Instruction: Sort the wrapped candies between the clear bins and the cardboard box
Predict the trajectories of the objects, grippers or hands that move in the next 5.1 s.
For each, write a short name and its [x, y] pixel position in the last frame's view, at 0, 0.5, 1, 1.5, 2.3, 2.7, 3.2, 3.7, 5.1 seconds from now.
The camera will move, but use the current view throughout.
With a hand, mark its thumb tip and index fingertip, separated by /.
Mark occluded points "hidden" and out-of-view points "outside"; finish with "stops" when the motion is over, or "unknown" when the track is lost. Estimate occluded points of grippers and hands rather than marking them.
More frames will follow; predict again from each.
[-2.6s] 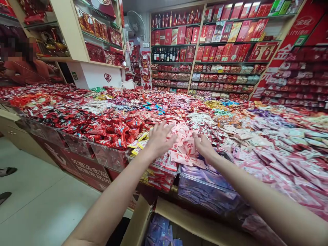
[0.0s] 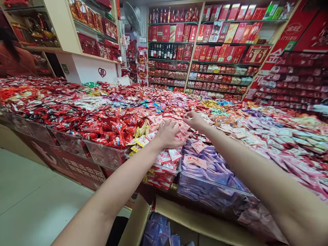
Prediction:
pink candy packet: [199, 146] [201, 145] [196, 134] [190, 123] [184, 120] hidden hidden hidden hidden
pink candy packet: [195, 162] [195, 162] [199, 161] [195, 126] [185, 127] hidden hidden hidden hidden
left hand: [185, 142]/[181, 130] [182, 138]/[183, 130] [181, 136]/[182, 128] [181, 132]/[182, 128] stops
right hand: [186, 121]/[188, 116] [201, 146]/[201, 143] [194, 155]/[199, 153] [192, 129]/[193, 128] [189, 120]/[187, 116] [192, 150]/[187, 145] [188, 155]/[187, 145] [194, 145]/[194, 141] [212, 155]/[212, 157]

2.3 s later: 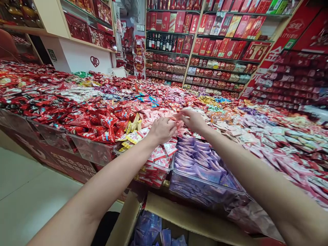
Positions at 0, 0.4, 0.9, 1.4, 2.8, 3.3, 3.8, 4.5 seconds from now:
left hand: [177, 128]/[177, 126] [176, 128]/[175, 126] [176, 129]/[175, 127] [176, 129]/[174, 127] [176, 127]/[172, 127] [175, 128]/[171, 128] [182, 130]/[182, 128] [188, 146]/[183, 146]
right hand: [185, 117]/[183, 113] [186, 148]/[182, 143] [181, 153]/[181, 143] [188, 143]/[189, 139] [206, 154]/[206, 155] [203, 157]/[204, 156] [204, 154]/[201, 154] [199, 154]/[197, 152]

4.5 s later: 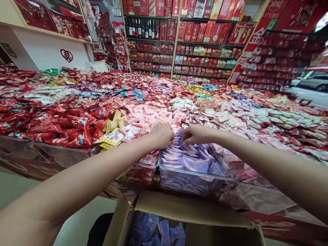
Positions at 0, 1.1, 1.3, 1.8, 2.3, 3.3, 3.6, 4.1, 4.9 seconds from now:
left hand: [174, 140]/[170, 140] [186, 152]/[188, 146] [183, 152]/[187, 146] [185, 152]/[188, 152] [185, 161]/[184, 163] [190, 161]/[192, 164] [189, 162]/[196, 155] [190, 162]/[190, 164] [187, 155]/[189, 156]
right hand: [185, 146]/[185, 144] [201, 149]/[195, 150] [204, 151]/[199, 153] [211, 158]/[207, 162] [215, 161]/[211, 164] unknown

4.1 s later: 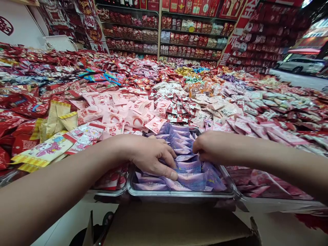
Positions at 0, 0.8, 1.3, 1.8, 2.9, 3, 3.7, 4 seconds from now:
bunch of purple candy packets: hidden hidden hidden hidden [199, 145] [196, 149] [127, 143] [128, 143]
left hand: [176, 179]/[178, 178] [174, 163]/[176, 163] [177, 143]/[179, 144] [179, 154]/[180, 153] [180, 141]/[174, 145] [184, 141]/[177, 143] [142, 152]/[139, 125] [143, 150]/[140, 127]
right hand: [205, 156]/[200, 159] [203, 165]/[196, 166] [203, 180]/[206, 191] [207, 190]/[191, 181] [235, 159]/[219, 131] [225, 166]/[214, 137] [177, 173]/[172, 163] [189, 173]/[185, 172]

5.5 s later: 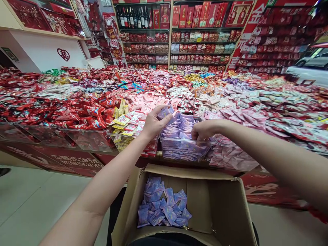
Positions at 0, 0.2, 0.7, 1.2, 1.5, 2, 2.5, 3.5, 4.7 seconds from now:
left hand: [172, 116]/[171, 108] [172, 116]/[171, 108] [174, 116]/[172, 108] [173, 116]/[173, 109] [173, 116]/[172, 109] [174, 117]/[172, 109] [174, 117]/[172, 110] [175, 119]/[174, 111] [168, 115]/[161, 96]
right hand: [198, 147]/[197, 145] [196, 147]/[195, 147] [189, 140]/[192, 144] [197, 141]/[202, 141] [190, 139]/[191, 141] [185, 139]/[183, 138] [197, 141]/[191, 139] [194, 140]/[188, 137] [201, 141]/[191, 137]

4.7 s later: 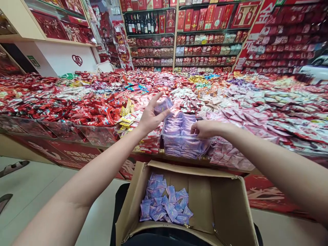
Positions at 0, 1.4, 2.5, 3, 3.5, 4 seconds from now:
bunch of purple candy packets: [163, 106] [180, 119] [180, 113] [184, 110] [181, 111] [179, 111]
purple candy packet: hidden hidden hidden [193, 114] [201, 115] [203, 116]
left hand: [169, 112]/[164, 94] [183, 123]/[186, 114] [185, 117]/[183, 106] [192, 111]/[186, 103] [185, 114]/[183, 106] [184, 114]/[182, 107]
right hand: [202, 137]/[193, 134] [193, 134]/[190, 136] [195, 121]/[193, 120] [194, 117]/[194, 105] [200, 113]/[196, 108] [203, 118]/[200, 114]

